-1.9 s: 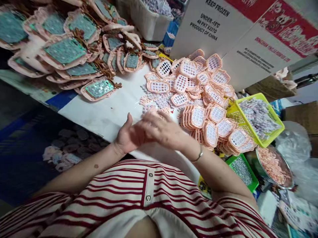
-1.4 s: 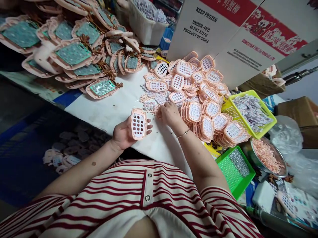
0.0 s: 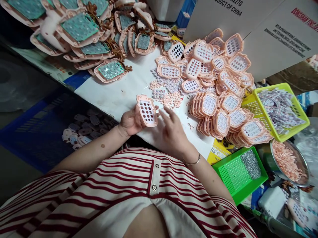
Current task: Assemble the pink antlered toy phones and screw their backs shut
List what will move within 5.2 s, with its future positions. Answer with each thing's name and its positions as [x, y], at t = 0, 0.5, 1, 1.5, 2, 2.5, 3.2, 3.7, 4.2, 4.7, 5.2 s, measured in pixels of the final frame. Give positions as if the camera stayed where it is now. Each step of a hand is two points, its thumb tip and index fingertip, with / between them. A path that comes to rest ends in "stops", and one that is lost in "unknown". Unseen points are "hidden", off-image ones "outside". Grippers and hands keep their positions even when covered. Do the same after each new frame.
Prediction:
pink toy phone front shell: [147, 111] [144, 107] [148, 112] [147, 114] [147, 111] [147, 111] [147, 112] [147, 112] [146, 113] [147, 118] [147, 115]
white toy phone keypad: hidden hidden hidden hidden hidden hidden hidden [178, 91] [169, 104] [162, 114] [160, 110]
left hand: [140, 102]/[151, 100] [137, 99]/[147, 96] [143, 105]/[153, 101] [142, 106]/[152, 103] [138, 105]/[153, 99] [138, 105]/[151, 97] [137, 107]/[152, 97] [139, 107]/[152, 97] [136, 108]/[152, 98] [137, 115]/[152, 104] [138, 109]/[151, 101]
right hand: [161, 126]/[158, 111] [163, 123]/[161, 119] [159, 117]/[159, 118] [153, 123]/[149, 123] [168, 105]/[166, 100] [195, 78]/[191, 79] [181, 89]/[176, 83] [181, 81]/[177, 86] [172, 101]/[174, 101] [163, 108]/[165, 103] [165, 111]/[169, 111]

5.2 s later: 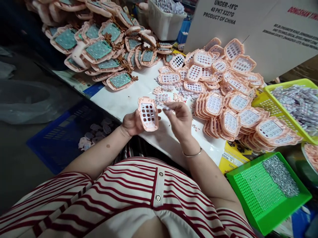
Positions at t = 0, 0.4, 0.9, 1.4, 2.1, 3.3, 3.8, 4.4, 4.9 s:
pink toy phone front shell: [148, 114] [149, 115] [146, 110] [222, 122] [231, 122] stops
pink toy phone front shell: [169, 78] [169, 78] [169, 78] [169, 78] [167, 70] [153, 115] [153, 112] [153, 113] [145, 108]
white toy phone keypad: [160, 108] [150, 114] [147, 112] hidden hidden hidden hidden hidden hidden
left hand: [139, 108]/[153, 103] [142, 111]/[153, 109] [138, 106]/[152, 106] [146, 112]/[159, 109] [145, 105]/[152, 100] [147, 106]/[160, 107] [148, 107]/[159, 105] [149, 109]/[160, 109] [140, 103]/[151, 101]
right hand: [165, 109]/[170, 109] [156, 119]/[152, 121] [148, 127]/[141, 119] [215, 108]/[213, 112] [177, 78]/[175, 82] [170, 113]/[168, 109] [158, 122]/[154, 122] [156, 130]/[152, 125] [151, 129]/[148, 116]

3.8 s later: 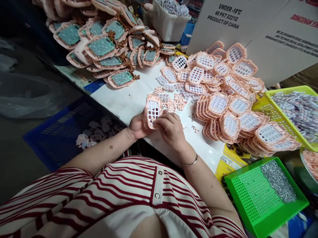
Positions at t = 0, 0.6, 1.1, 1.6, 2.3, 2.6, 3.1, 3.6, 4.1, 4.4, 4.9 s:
pink toy phone front shell: [154, 112] [153, 112] [145, 106] [140, 100] [143, 105] [148, 109] [149, 108] [146, 109] [241, 124] [232, 130] [237, 125]
white toy phone keypad: hidden hidden hidden [170, 92] [167, 97] [158, 107] [150, 110] [147, 111] hidden hidden hidden
left hand: [149, 106]/[160, 105] [149, 108]/[161, 108] [141, 101]/[152, 100] [135, 101]/[149, 95] [138, 105]/[150, 96] [147, 113]/[154, 106] [146, 112]/[153, 107] [141, 112]/[151, 108] [145, 114]/[157, 110] [146, 114]/[158, 110] [146, 112]/[159, 109]
right hand: [158, 121]/[154, 122] [156, 129]/[152, 124] [150, 128]/[149, 115] [173, 92]/[170, 90] [170, 100]/[174, 98] [159, 110]/[155, 105] [155, 123]/[148, 107] [145, 129]/[140, 113] [237, 124]/[236, 120] [226, 124]/[229, 125] [188, 79]/[197, 77]

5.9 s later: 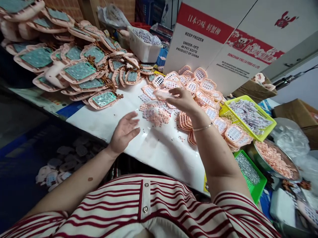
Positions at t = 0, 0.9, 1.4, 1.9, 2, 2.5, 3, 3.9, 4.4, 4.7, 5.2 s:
pink toy phone front shell: [163, 95] [139, 130] [135, 131] [137, 131] [137, 132] [138, 131] [138, 130] [136, 129] [136, 131] [137, 130] [138, 133]
white toy phone keypad: hidden hidden hidden hidden hidden hidden hidden hidden hidden [172, 94] [159, 119]
left hand: [140, 128]/[135, 111] [130, 115]/[147, 118] [122, 117]/[142, 119] [123, 117]/[144, 119] [123, 117]/[145, 120] [125, 115]/[146, 120] [126, 116]/[145, 119] [124, 118]/[142, 119] [123, 123]/[143, 120] stops
right hand: [167, 99]/[168, 92] [164, 125]/[161, 124] [166, 125]/[161, 125] [159, 128]/[158, 128] [159, 128]/[158, 129] [145, 136]/[139, 136] [140, 149]/[135, 139] [144, 151]/[134, 142] [168, 109]/[168, 110] [173, 95]/[172, 99] [164, 115]/[165, 120]

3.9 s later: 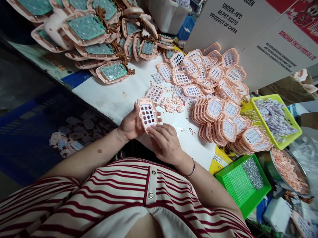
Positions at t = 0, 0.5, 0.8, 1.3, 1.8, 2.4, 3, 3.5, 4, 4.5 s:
pink toy phone front shell: [148, 115] [148, 115] [149, 114] [150, 122] [153, 127] [153, 122] [149, 119] [144, 118] [157, 122] [252, 135]
white toy phone keypad: hidden hidden [194, 81] [176, 108] [168, 110] [164, 113] [148, 119] [143, 118] [152, 119] hidden
left hand: [137, 100]/[155, 105] [136, 106]/[157, 106] [137, 107]/[158, 107] [137, 106]/[158, 108] [138, 109]/[159, 110] [139, 101]/[159, 108] [135, 98]/[159, 107] [125, 100]/[150, 102] [138, 108]/[157, 111] [149, 111]/[159, 112]
right hand: [154, 140]/[145, 129] [185, 98]/[183, 99] [195, 81]/[193, 87] [184, 104]/[182, 110] [167, 115]/[169, 115] [168, 117]/[165, 108] [143, 147]/[145, 118] [160, 97]/[156, 92] [159, 134]/[155, 124] [244, 125]/[242, 130]

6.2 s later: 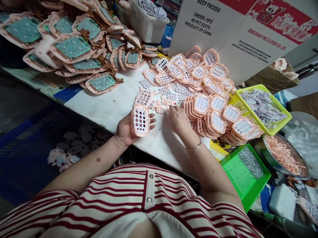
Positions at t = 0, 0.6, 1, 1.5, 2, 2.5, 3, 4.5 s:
left hand: [134, 108]/[147, 109] [134, 113]/[149, 111] [136, 113]/[149, 108] [138, 121]/[150, 110] [146, 136]/[148, 107] [141, 132]/[146, 105] [131, 121]/[142, 107] [129, 118]/[143, 103]
right hand: [171, 113]/[169, 110] [167, 114]/[165, 115] [165, 116]/[163, 110] [157, 124]/[157, 123] [152, 128]/[155, 131] [150, 127]/[157, 126] [162, 118]/[160, 111] [162, 102]/[167, 104]

